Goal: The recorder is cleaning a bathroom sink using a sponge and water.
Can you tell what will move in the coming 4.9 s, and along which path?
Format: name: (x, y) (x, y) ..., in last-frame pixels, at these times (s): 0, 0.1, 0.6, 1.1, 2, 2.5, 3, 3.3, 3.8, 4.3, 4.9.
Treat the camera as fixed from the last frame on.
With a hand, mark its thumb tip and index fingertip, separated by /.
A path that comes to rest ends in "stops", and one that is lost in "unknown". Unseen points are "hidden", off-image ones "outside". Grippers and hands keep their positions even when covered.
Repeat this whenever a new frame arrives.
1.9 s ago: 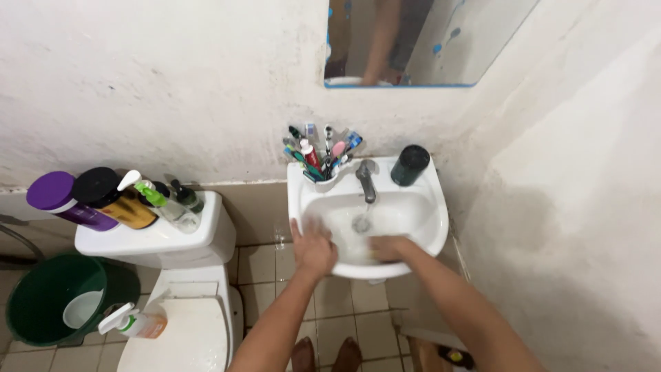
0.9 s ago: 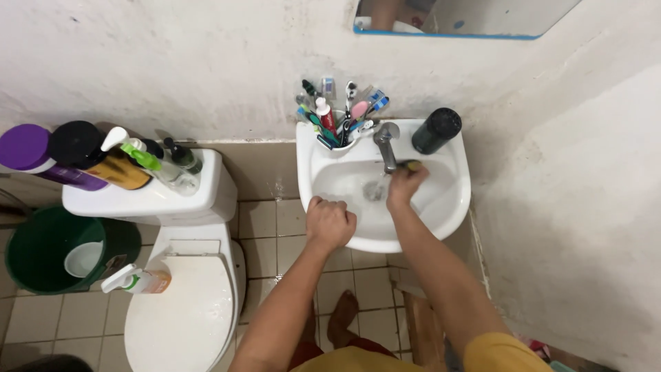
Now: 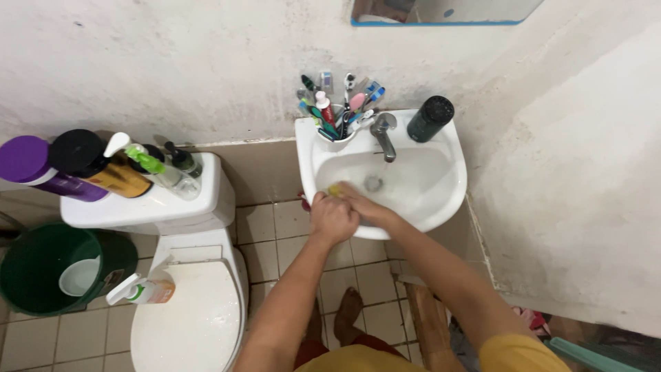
yellow and green sponge: (335, 190) (333, 188) hidden hidden hidden hidden hidden (348, 163) (314, 168) hidden hidden
left hand: (351, 211)/(345, 216) (351, 210)/(345, 214) (357, 205)/(348, 210) (373, 159)/(381, 158) (356, 201)/(349, 208) (353, 198)/(347, 203) (342, 192)/(341, 178) (320, 190)/(300, 171) (319, 188)/(297, 169) (317, 189)/(294, 170) (321, 189)/(298, 166)
right hand: (341, 194)/(339, 186) (338, 199)/(333, 180) (356, 220)/(350, 214) (396, 153)/(398, 144) (402, 211)/(402, 208) (382, 211)/(388, 210) (349, 206)/(351, 206) (340, 164)/(341, 163) (320, 174)/(318, 168) (402, 209)/(402, 204) (373, 204)/(370, 194)

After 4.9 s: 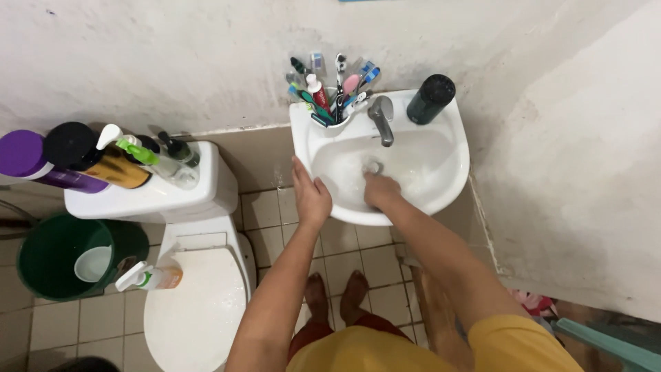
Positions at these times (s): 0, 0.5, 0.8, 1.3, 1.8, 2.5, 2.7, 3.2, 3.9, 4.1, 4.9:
yellow and green sponge: hidden hidden (358, 194) (369, 170) (373, 173) (377, 177) (373, 157) (364, 161) (351, 165) (416, 158) hidden
left hand: (317, 180)/(292, 157) (317, 181)/(291, 158) (316, 180)/(291, 156) (316, 182)/(290, 161) (363, 194)/(368, 172) (366, 145)/(376, 152) (365, 148)/(365, 153) (369, 166)/(370, 159) (350, 191)/(344, 195) stops
right hand: (372, 194)/(370, 183) (373, 184)/(372, 174) (360, 201)/(359, 196) (382, 165)/(376, 166) (384, 109)/(383, 96) (385, 149)/(373, 151) (377, 143)/(368, 147) (373, 150)/(369, 153) (359, 182)/(360, 163) (394, 187)/(394, 166) (357, 195)/(355, 188)

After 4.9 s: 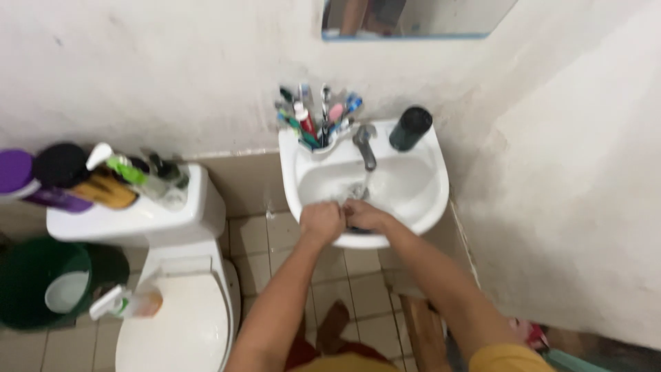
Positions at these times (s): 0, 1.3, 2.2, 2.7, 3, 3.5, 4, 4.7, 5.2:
yellow and green sponge: hidden (316, 197) (342, 191) (355, 188) (338, 185) (362, 177) (332, 176) hidden hidden
left hand: (341, 210)/(333, 216) (331, 214)/(326, 203) (333, 215)/(329, 212) (333, 215)/(331, 215) (335, 212)/(330, 216) (335, 214)/(332, 214) (313, 202)/(310, 185) (330, 205)/(331, 199) (338, 207)/(328, 217)
right hand: (347, 219)/(345, 212) (330, 199)/(332, 193) (366, 213)/(356, 200) (358, 191)/(362, 183) (347, 186)/(349, 182) (364, 178)/(367, 176) (335, 176)/(340, 173) (317, 221)/(314, 202) (397, 201)/(395, 194)

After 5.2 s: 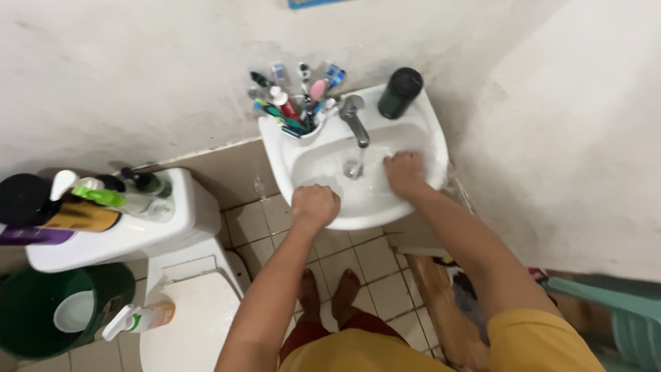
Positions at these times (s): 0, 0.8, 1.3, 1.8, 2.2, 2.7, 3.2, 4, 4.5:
yellow and green sponge: hidden hidden (425, 164) hidden hidden hidden (365, 173) (356, 145) (374, 87)
left hand: (333, 194)/(324, 206) (355, 203)/(341, 215) (371, 227)/(367, 212) (381, 209)/(370, 211) (363, 202)/(358, 197) (359, 182)/(350, 150) (362, 182)/(358, 164) (369, 186)/(363, 151) (367, 184)/(365, 157)
right hand: (394, 173)/(390, 165) (408, 184)/(401, 182) (427, 175)/(433, 153) (364, 185)/(356, 170) (357, 186)/(352, 173) (351, 163)/(349, 158) (368, 160)/(365, 159) (370, 138)/(356, 138) (389, 98)/(378, 87)

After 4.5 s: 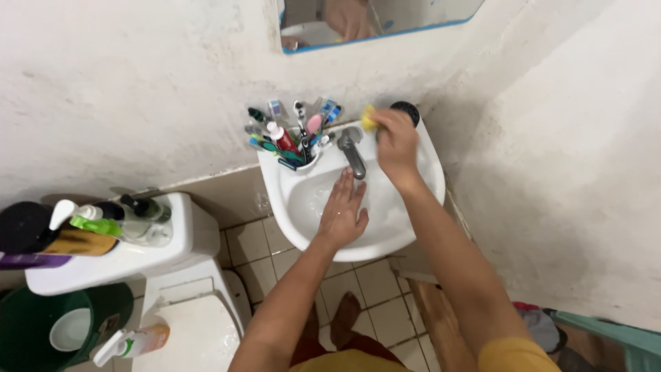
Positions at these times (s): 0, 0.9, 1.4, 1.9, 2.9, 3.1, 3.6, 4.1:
yellow and green sponge: (369, 118) (338, 180) (283, 195) hidden hidden (395, 204) (370, 226) (332, 190)
left hand: (363, 211)/(362, 183) (314, 225)/(303, 197) (286, 216)/(274, 203) (324, 226)/(323, 224) (325, 220)/(316, 228) (325, 222)/(315, 228) (310, 217)/(300, 202) (323, 225)/(319, 231)
right hand: (384, 128)/(372, 118) (332, 179)/(341, 173) (288, 201)/(282, 194) (380, 220)/(382, 215) (332, 235)/(332, 230) (399, 224)/(391, 225) (376, 227)/(373, 226) (337, 210)/(329, 191)

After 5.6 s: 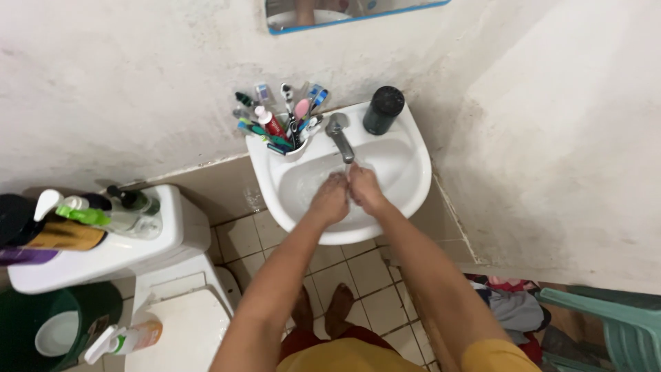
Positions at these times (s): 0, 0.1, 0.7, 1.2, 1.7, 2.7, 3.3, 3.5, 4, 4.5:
yellow and green sponge: hidden hidden (334, 183) (267, 174) (260, 175) hidden hidden (353, 194) (320, 193) (356, 204)
left hand: (342, 195)/(345, 177) (351, 182)/(352, 165) (288, 206)/(269, 194) (261, 195)/(278, 192) (247, 199)/(274, 185) (298, 201)/(271, 188) (332, 210)/(326, 214) (332, 211)/(326, 216) (328, 210)/(324, 208) (326, 210)/(325, 210)
right hand: (357, 163)/(353, 179) (362, 153)/(362, 146) (323, 190)/(339, 165) (274, 196)/(270, 172) (272, 183)/(263, 173) (376, 180)/(371, 172) (364, 195)/(350, 188) (359, 197)/(347, 187) (325, 202)/(317, 197) (360, 202)/(351, 188)

